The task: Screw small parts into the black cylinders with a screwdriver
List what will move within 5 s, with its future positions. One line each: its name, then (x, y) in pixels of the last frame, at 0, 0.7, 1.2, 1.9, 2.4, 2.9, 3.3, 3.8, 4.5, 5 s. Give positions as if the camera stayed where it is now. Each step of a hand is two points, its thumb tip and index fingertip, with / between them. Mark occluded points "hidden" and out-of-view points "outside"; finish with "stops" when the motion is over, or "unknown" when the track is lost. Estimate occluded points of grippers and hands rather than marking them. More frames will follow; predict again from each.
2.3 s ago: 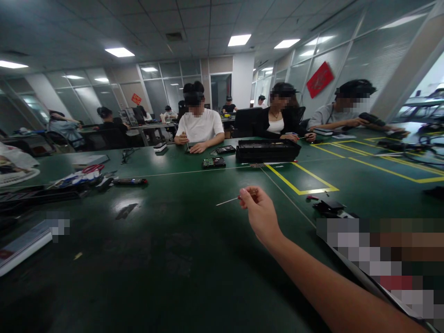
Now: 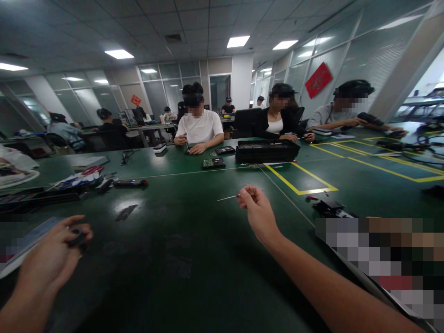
small screwdriver: (237, 196) (243, 199) (236, 204) (235, 205) (236, 205) (236, 208) (236, 208) (235, 209) (238, 202) (233, 207)
black cylinder with silver rim: (77, 239) (215, 217) (214, 218) (212, 218) (214, 219) (214, 219) (213, 218) stops
left hand: (89, 230)/(87, 218) (222, 224)/(223, 209) (220, 224)/(222, 209) (219, 224)/(220, 208) (220, 225)/(221, 209) (220, 225)/(222, 210) (219, 223)/(221, 209) (217, 222)/(218, 207) stops
right hand: (242, 190)/(239, 192) (251, 188)/(248, 192) (237, 196)/(236, 200) (234, 197)/(241, 206) (235, 196)/(242, 205) (238, 199)/(237, 207) (240, 201)/(236, 203) (240, 199)/(235, 201) (248, 189)/(245, 194) (233, 201)/(238, 207)

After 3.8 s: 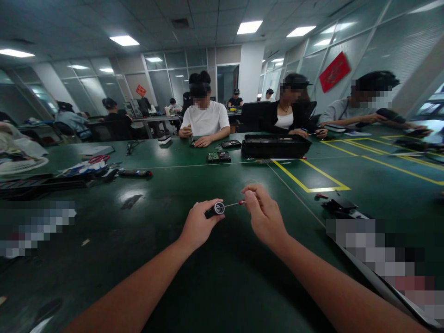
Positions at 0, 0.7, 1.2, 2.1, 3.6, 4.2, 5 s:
right hand: (248, 193)/(242, 194) (256, 183)/(252, 188) (240, 194)/(245, 201) (244, 195)/(238, 190) (239, 194)/(248, 207) (244, 189)/(237, 200) (242, 194)/(238, 184)

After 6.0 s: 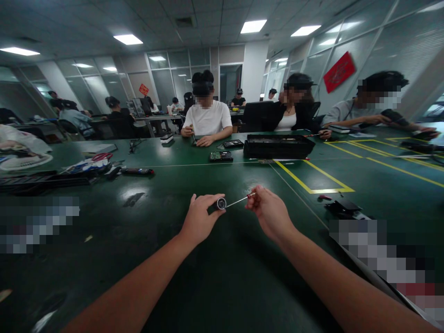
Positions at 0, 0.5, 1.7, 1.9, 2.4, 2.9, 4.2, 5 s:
small round metal insert: hidden hidden hidden hidden hidden hidden (229, 218) (232, 209)
left hand: (222, 212)/(225, 198) (223, 213)/(226, 199) (222, 216)/(225, 202) (222, 216)/(225, 202) (221, 213)/(223, 199) (223, 215)/(225, 201) (223, 215)/(223, 201) (227, 214)/(227, 207)
right hand: (256, 183)/(251, 192) (253, 188)/(248, 192) (248, 192)/(240, 194) (248, 192)/(242, 191) (258, 184)/(253, 191) (252, 187)/(248, 192) (250, 190)/(256, 195) (250, 195)/(244, 191)

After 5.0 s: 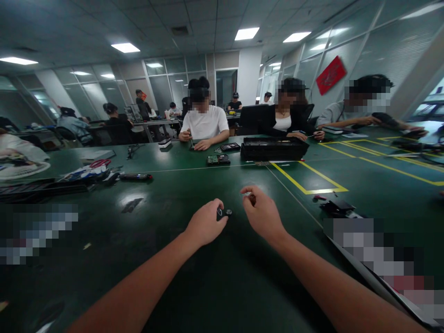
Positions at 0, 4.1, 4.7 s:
small screwdriver: (248, 195) hidden (233, 203)
black cylinder with silver rim: hidden (92, 214) (211, 199)
left hand: (225, 217)/(224, 209) (95, 207)/(100, 200) (220, 206)/(218, 193)
right hand: (245, 197)/(240, 194) (242, 199)/(235, 198) (230, 207)/(227, 196)

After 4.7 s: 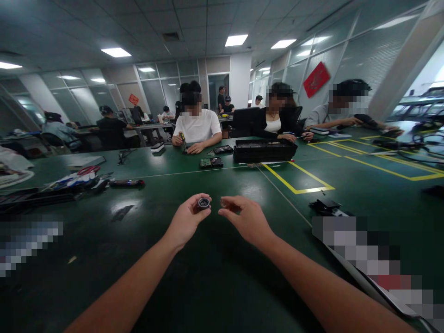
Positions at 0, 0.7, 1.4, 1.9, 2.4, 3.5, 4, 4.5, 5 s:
small screwdriver: (225, 207) (230, 200) (226, 206) (229, 208) (230, 207) (234, 201) (233, 203) (237, 198) (236, 197)
black cylinder with silver rim: (203, 203) (204, 214) (205, 215) (207, 217) (207, 217) (209, 216) (210, 216) (201, 207) (210, 222)
small round metal insert: hidden hidden hidden hidden hidden hidden (214, 215) (220, 233) (221, 232)
left hand: (211, 211)/(209, 197) (210, 219)/(211, 204) (211, 220)/(212, 204) (211, 222)/(214, 208) (212, 223)/(214, 208) (212, 221)/(216, 207) (213, 222)/(217, 208) (208, 210)/(206, 199) (223, 227)/(221, 226)
right hand: (221, 211)/(219, 200) (238, 196)/(235, 192) (228, 201)/(230, 203) (230, 197)/(229, 207) (234, 196)/(229, 199) (243, 188)/(239, 195) (238, 193)/(235, 198) (240, 190)/(238, 192) (238, 192)/(234, 192)

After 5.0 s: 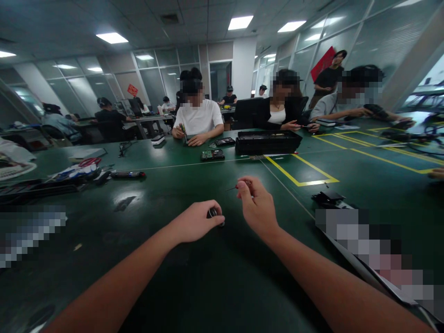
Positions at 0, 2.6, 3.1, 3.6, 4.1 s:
black cylinder with silver rim: hidden hidden hidden (77, 223) (204, 199)
right hand: (241, 183)/(237, 183) (238, 185)/(233, 186) (237, 184)/(233, 185) (234, 186)/(230, 186) (232, 187)/(232, 189)

